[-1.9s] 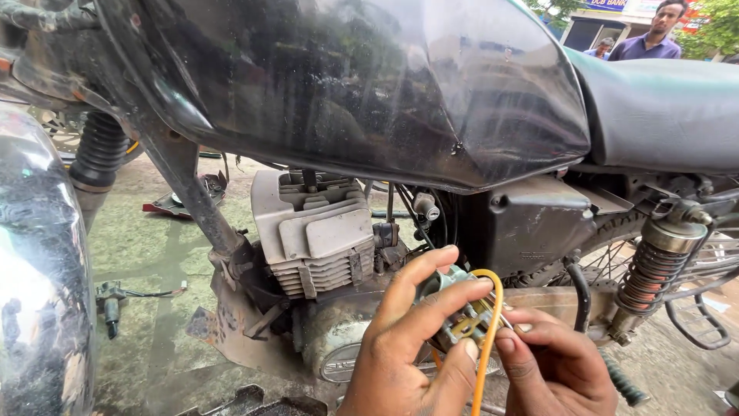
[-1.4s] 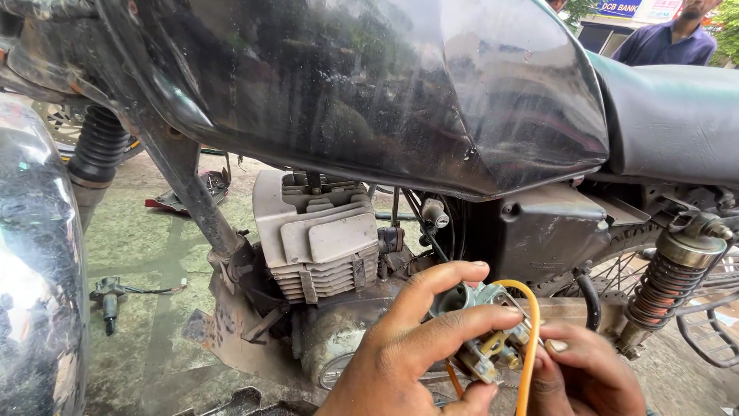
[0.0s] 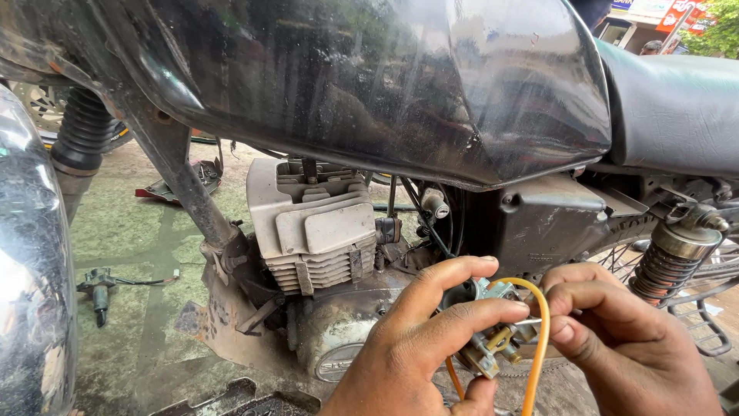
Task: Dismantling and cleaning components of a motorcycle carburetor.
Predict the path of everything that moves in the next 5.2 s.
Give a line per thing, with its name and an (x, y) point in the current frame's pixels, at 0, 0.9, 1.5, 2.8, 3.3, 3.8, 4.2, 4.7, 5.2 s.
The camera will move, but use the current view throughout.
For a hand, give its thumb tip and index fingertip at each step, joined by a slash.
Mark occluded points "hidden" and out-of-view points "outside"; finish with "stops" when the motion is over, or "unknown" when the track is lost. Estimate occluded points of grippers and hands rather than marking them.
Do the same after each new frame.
metal carburetor with orange hoses: (487, 326) (493, 321) (496, 323) (492, 323) (494, 322) (484, 319) (485, 319) (468, 318) (476, 324)
thin metal float pin: (530, 322) (535, 304) hidden (517, 318) (515, 322) hidden hidden hidden hidden
left hand: (485, 393)/(519, 318) (489, 382)/(520, 307) (489, 381)/(527, 309) (493, 352)/(507, 313) (492, 358)/(505, 316) (484, 350)/(493, 307) (486, 355)/(488, 293) (477, 355)/(479, 304) (502, 359)/(491, 312)
right hand: (556, 326)/(553, 313) (522, 352)/(550, 298) (489, 370)/(546, 293) (482, 382)/(543, 308) (486, 385)/(537, 317) (489, 385)/(529, 317) (497, 392)/(528, 315) (533, 383)/(513, 322) (532, 354)/(527, 318)

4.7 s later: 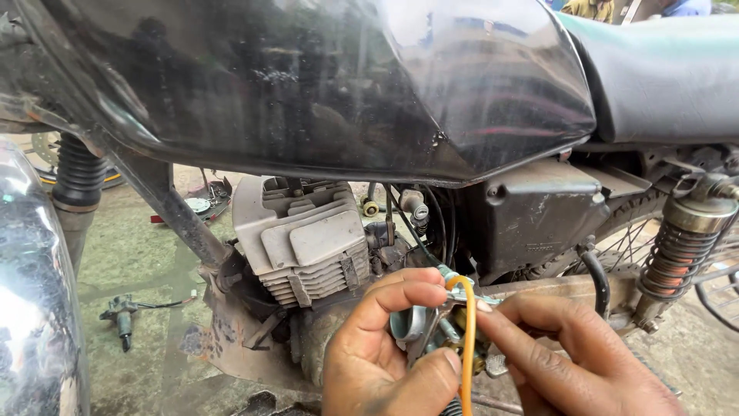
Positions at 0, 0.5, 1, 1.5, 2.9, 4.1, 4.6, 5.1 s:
metal carburetor with orange hoses: (439, 319) (441, 325) (443, 337) (444, 349) (455, 356) (453, 372) (474, 390) (488, 415)
left hand: (443, 356)/(442, 305) (462, 360)/(449, 313) (458, 363)/(450, 318) (463, 372)/(444, 317) (468, 393)/(458, 326) (477, 409)/(466, 343) outside/(487, 374) outside/(500, 392)
right hand: (512, 379)/(485, 319) (504, 351)/(493, 316) (552, 360)/(544, 324) (502, 402)/(481, 341) (518, 363)/(507, 334) outside/(490, 358) (538, 395)/(520, 364) (555, 410)/outside

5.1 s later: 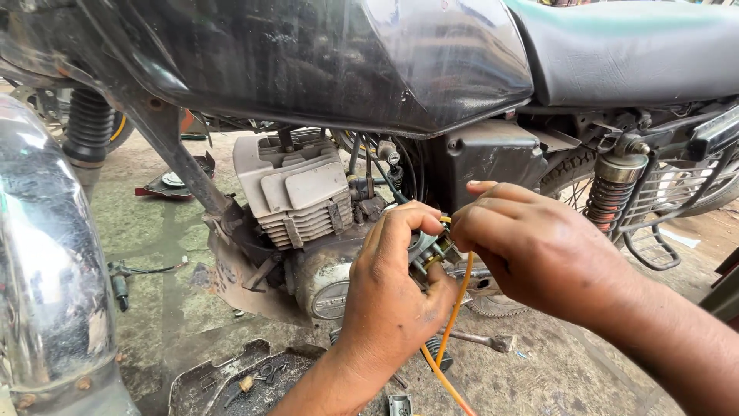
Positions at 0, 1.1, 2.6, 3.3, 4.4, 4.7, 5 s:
metal carburetor with orange hoses: (427, 247) (426, 252) (436, 245) (440, 246) (442, 243) stops
left hand: (430, 270)/(432, 228) (426, 276)/(430, 231) (444, 261)/(436, 229) (450, 266)/(443, 231) (446, 269)/(443, 224) (430, 266)/(438, 221) (426, 265)/(434, 222)
right hand: (467, 241)/(467, 237) (452, 245)/(465, 221) (430, 282)/(467, 224) stops

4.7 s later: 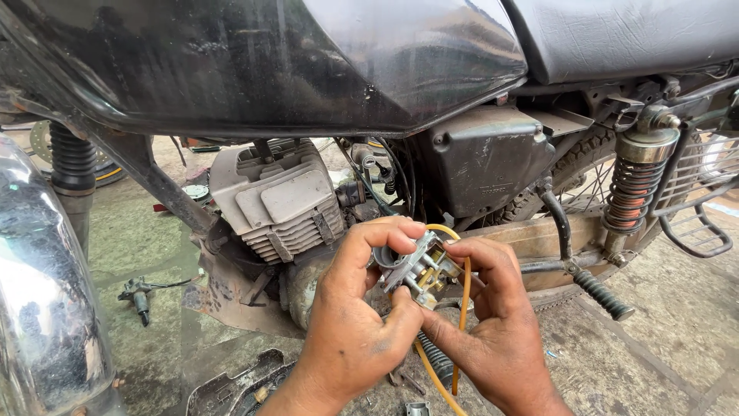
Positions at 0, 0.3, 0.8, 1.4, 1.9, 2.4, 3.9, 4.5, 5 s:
metal carburetor with orange hoses: (416, 263) (414, 263) (414, 262) (418, 260) (420, 247) (425, 241) (415, 239) (415, 240) (412, 232)
left hand: (405, 295)/(408, 245) (401, 294)/(405, 245) (408, 293)/(408, 249) (409, 289)/(412, 254) (413, 271)/(393, 213) (419, 260)/(397, 212) (407, 252)/(397, 211) (410, 258)/(398, 215) (398, 254)/(391, 208)
right hand: (414, 316)/(451, 245) (412, 314)/(451, 247) (413, 312)/(442, 254) (413, 309)/(443, 255) (423, 297)/(451, 243) (430, 293)/(457, 240) (456, 260)/(454, 247) (455, 262)/(453, 247) (421, 292)/(475, 220)

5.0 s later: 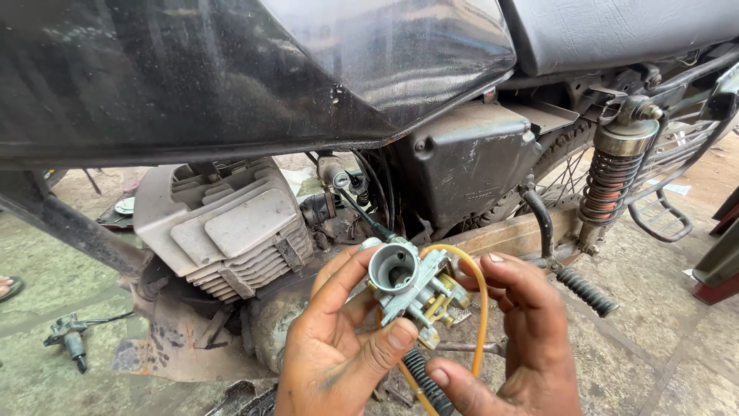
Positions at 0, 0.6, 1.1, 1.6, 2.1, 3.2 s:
metal carburetor with orange hoses: (413, 284) (389, 341) (391, 346) (384, 342) (390, 348) (387, 342)
left hand: (402, 325)/(380, 251) outside/(382, 307) outside/(385, 314) (386, 414)/(383, 312) outside/(380, 311) outside/(365, 300)
right hand: (433, 365)/(491, 262) (433, 393)/(430, 319) (429, 398)/(424, 322) (425, 400)/(422, 324) (429, 402)/(430, 327) (423, 378)/(430, 319)

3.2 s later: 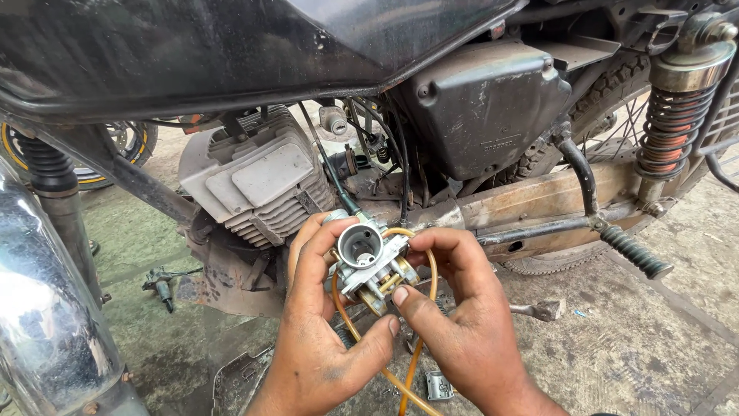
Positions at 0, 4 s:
metal carburetor with orange hoses: (369, 261) (351, 276)
left hand: (389, 323)/(349, 222) (364, 325)/(347, 240)

